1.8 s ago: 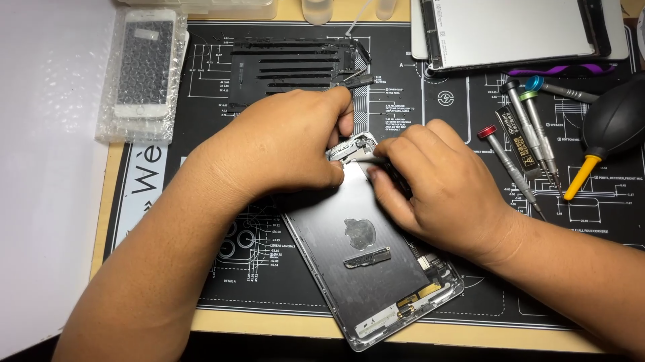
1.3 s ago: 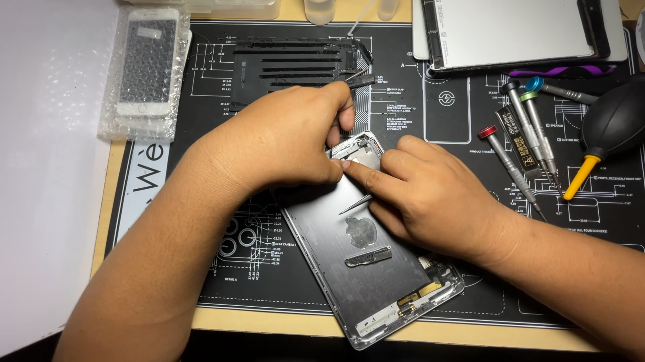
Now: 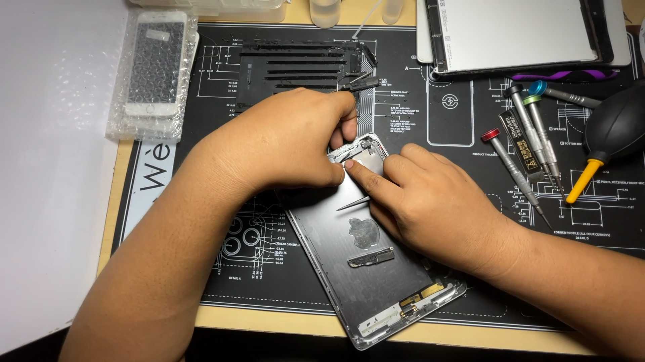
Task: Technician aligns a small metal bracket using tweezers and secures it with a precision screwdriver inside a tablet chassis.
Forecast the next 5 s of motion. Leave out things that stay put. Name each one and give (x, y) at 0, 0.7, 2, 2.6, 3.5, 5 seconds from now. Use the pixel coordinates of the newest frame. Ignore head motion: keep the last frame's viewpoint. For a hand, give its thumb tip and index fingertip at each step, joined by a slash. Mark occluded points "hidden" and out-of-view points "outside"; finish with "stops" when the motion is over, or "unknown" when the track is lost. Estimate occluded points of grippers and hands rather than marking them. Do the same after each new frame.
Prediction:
right hand: (369, 199)/(351, 164) (372, 199)/(351, 165) (372, 200)/(353, 165) (379, 200)/(350, 165) (375, 201)/(349, 166) (378, 195)/(364, 174)

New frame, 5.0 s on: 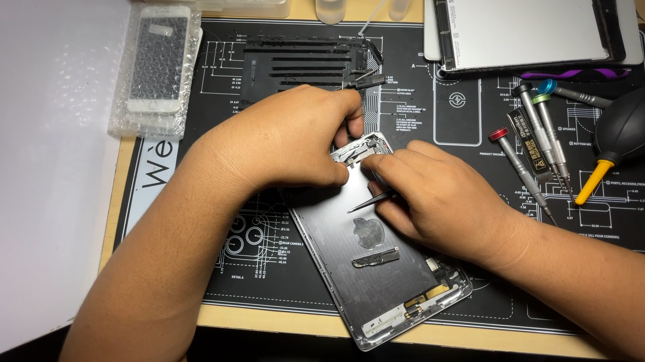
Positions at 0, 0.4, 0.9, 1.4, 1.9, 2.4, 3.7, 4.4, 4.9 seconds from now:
right hand: (383, 195)/(369, 174) (377, 201)/(353, 166) (378, 203)/(355, 167) (373, 198)/(356, 165) (377, 197)/(356, 167) (375, 200)/(356, 166) (378, 201)/(353, 163) (376, 189)/(366, 161) (380, 198)/(362, 162)

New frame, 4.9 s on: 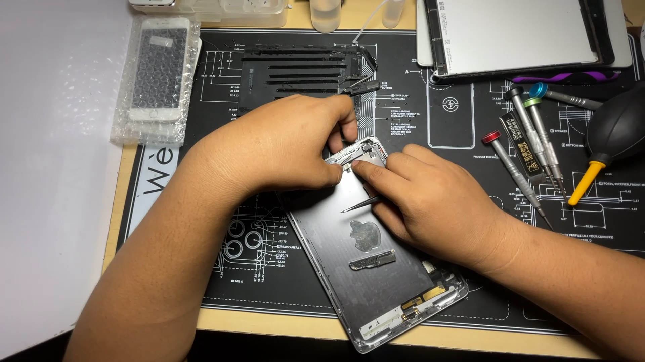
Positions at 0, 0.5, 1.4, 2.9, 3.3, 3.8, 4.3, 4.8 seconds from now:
open tablet chassis: (369, 242) (369, 242) (373, 244) (373, 244) (374, 250) (382, 263) (383, 258) (383, 251)
black tweezers: (366, 203) (366, 203) (404, 198) (492, 164) (483, 163) (471, 161) (482, 168) (485, 165)
left hand: (330, 168)/(346, 144) (327, 168)/(344, 155) (340, 185)/(341, 145) (371, 147)/(392, 143) (376, 148)/(397, 143) (391, 162)/(419, 144) (396, 169)/(427, 143) (393, 171)/(433, 144)
right hand: (375, 201)/(358, 166) (376, 199)/(360, 169) (384, 200)/(427, 190) (431, 164)/(422, 185) (428, 171)/(399, 168) (416, 166)/(402, 178) (413, 170)/(403, 168) (417, 172)/(410, 173)

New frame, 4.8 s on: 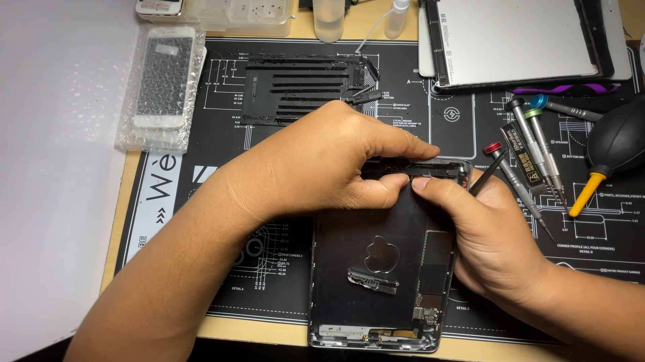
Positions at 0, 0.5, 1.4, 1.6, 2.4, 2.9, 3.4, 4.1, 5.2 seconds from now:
open tablet chassis: (383, 259) (386, 264) (383, 264) (386, 268) (384, 243) (388, 231) (384, 231) (379, 232) (377, 233)
black tweezers: (485, 175) (488, 177) (487, 178) (490, 179) (491, 169) (499, 167) (502, 165) (503, 172) (506, 177)
left hand: (393, 181)/(434, 154) (394, 184)/(434, 154) (388, 186)/(437, 157) (389, 188)/(437, 158) (411, 177)/(419, 142) (393, 146)/(409, 119) (397, 148)/(408, 133) (395, 153)/(410, 135) (425, 155)/(418, 138)
right hand: (417, 181)/(410, 182) (414, 182)/(412, 182) (416, 183)/(418, 194) (416, 185)/(417, 191) (427, 163)/(420, 157) (440, 154)/(427, 145) (439, 157)/(432, 162) (433, 164)/(424, 143) (438, 164)/(424, 148)

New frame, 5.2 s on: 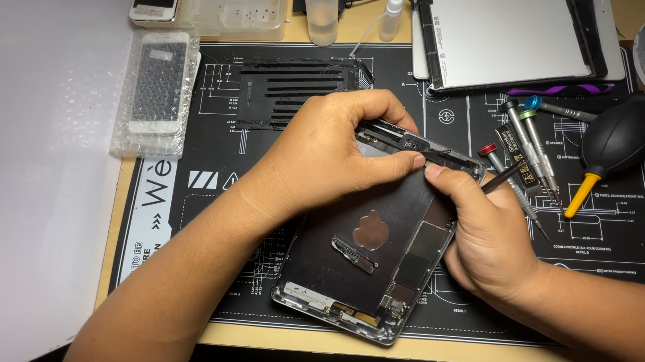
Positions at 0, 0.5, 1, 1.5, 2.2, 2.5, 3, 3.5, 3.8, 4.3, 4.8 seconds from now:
right hand: (432, 166)/(419, 150) (434, 169)/(422, 158) (432, 171)/(424, 158) (436, 169)/(424, 155) (428, 167)/(417, 145) (432, 169)/(420, 153) (432, 170)/(420, 154) (437, 170)/(420, 159) (436, 169)/(422, 163) (426, 172)/(414, 154) (428, 174)/(418, 165)

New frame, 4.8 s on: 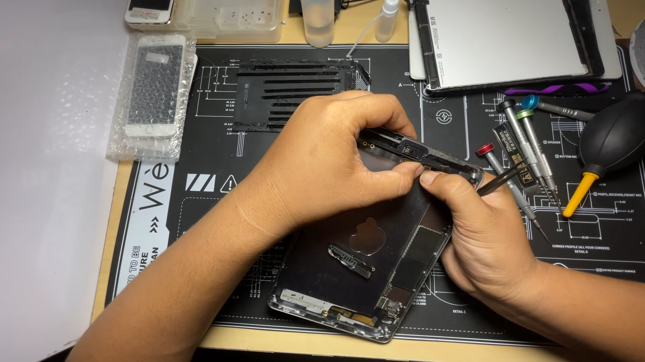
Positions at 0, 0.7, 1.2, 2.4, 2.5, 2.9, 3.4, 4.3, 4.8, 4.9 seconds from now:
left hand: (412, 169)/(404, 147) (415, 164)/(406, 145) (413, 157)/(401, 139) (426, 160)/(420, 134) (414, 152)/(417, 131) (429, 159)/(414, 135) (410, 165)/(414, 166) (408, 158)/(409, 159) stops
right hand: (426, 174)/(416, 165) (428, 170)/(417, 154) (444, 174)/(437, 176) (442, 169)/(435, 163) (437, 165)/(427, 150) (434, 163)/(417, 152) (437, 168)/(431, 161) (420, 183)/(421, 156) (420, 175)/(422, 151) (422, 173)/(421, 149)

